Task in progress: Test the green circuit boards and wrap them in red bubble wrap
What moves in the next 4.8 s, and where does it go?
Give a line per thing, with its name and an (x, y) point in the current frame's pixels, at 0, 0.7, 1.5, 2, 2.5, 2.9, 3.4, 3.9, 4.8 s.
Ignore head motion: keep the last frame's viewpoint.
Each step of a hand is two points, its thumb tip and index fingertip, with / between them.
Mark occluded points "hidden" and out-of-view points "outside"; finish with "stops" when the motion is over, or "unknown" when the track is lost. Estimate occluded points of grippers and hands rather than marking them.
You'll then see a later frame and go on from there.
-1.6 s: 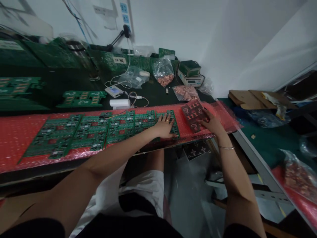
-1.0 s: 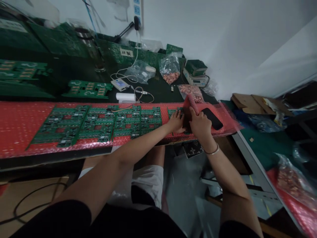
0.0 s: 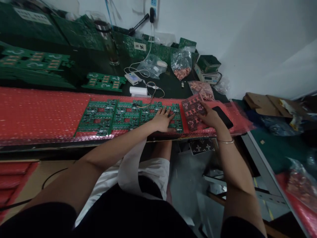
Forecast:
red bubble-wrapped bundle of boards: (194, 114) (171, 116) (182, 114) (172, 111) (155, 118) (161, 117) (166, 115) (155, 112) (142, 116)
green circuit board: (151, 115) (151, 115) (158, 119) (157, 121) hidden hidden hidden hidden hidden
green circuit board: (127, 116) (127, 116) (127, 116) (127, 116) (127, 116) (127, 116) (137, 120) (136, 121) hidden
green circuit board: (98, 117) (98, 117) (98, 117) (98, 117) (98, 117) (98, 117) (105, 117) (97, 119) (97, 119)
left hand: (175, 130)/(175, 114) (155, 121)/(153, 109) (158, 131)/(161, 119) (155, 127)/(157, 115) (125, 90)/(127, 90) (148, 125)/(144, 112) (143, 129)/(144, 114) (136, 131)/(137, 116) (131, 130)/(131, 118)
right hand: (197, 115)/(200, 102) (159, 122)/(164, 106) (183, 115)/(187, 99) (166, 114)/(169, 99) (142, 120)/(151, 103) (158, 120)/(172, 110) (166, 114)/(174, 98) (150, 111)/(153, 102) (147, 114)/(151, 118)

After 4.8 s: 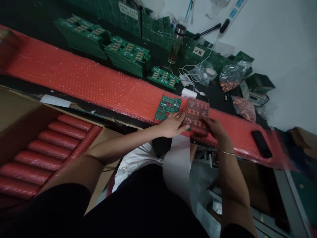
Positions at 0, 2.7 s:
red bubble-wrapped bundle of boards: (197, 117) (226, 95)
left hand: (190, 127)/(186, 115) (211, 97)/(207, 84)
right hand: (201, 117)/(200, 121) (219, 106)/(221, 98)

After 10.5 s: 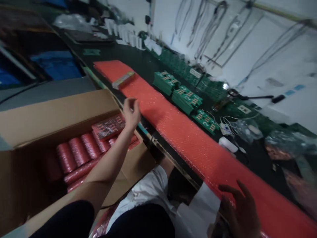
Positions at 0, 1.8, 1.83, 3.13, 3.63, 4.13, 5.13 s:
green circuit board: hidden (242, 154) (243, 155) (273, 208) stops
green circuit board: hidden hidden hidden (211, 155) (214, 160) (219, 162) (219, 162)
green circuit board: hidden hidden hidden hidden (184, 136) (190, 141) (197, 147)
right hand: (223, 195)/(231, 181) (252, 160)/(247, 156) (257, 163)/(251, 159) (235, 165)/(234, 166) (226, 156)/(228, 157) (208, 142)/(207, 150) (198, 157)/(204, 145)

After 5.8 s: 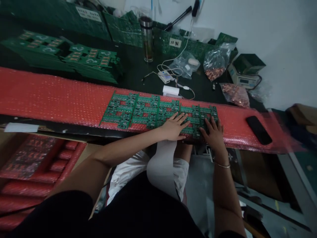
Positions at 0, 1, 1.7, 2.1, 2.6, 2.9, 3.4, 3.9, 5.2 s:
thin test cable with connector: (186, 88) (184, 82) (205, 98) (200, 94) stops
white paper strip: (162, 169) (162, 169) (162, 169) (162, 169) (167, 172) (175, 168) (169, 160) (168, 159) (169, 162)
left hand: (186, 138)/(190, 123) (185, 79)/(184, 76) (199, 136)/(204, 128) (199, 139)/(204, 130) (180, 158)/(179, 159) (168, 155)/(173, 152) (167, 154)/(168, 152) (162, 143)/(163, 141) (210, 109)/(209, 110)
right hand: (200, 128)/(204, 119) (187, 73)/(183, 77) (218, 102)/(217, 103) (213, 103)/(213, 105) (213, 103)/(213, 104) (213, 103)/(213, 104) (213, 105)/(213, 105) (214, 105)/(213, 104) (211, 103)/(209, 104)

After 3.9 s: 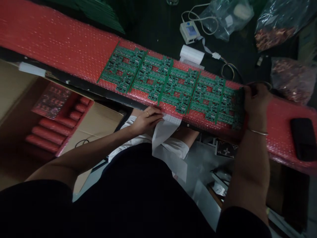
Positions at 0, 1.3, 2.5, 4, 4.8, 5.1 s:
thin test cable with connector: (229, 71) (234, 69) (236, 72) (236, 72) (239, 75) (239, 74)
left hand: (162, 120)/(164, 118) (238, 93)/(236, 95) (206, 100)/(210, 99) (163, 118)/(165, 120) (233, 120)/(233, 122) (232, 121)/(233, 121)
right hand: (245, 90)/(245, 89) (244, 84)/(240, 87) (241, 113)/(240, 115) (244, 115)/(245, 116) (257, 109)/(249, 113) (257, 109)/(249, 113)

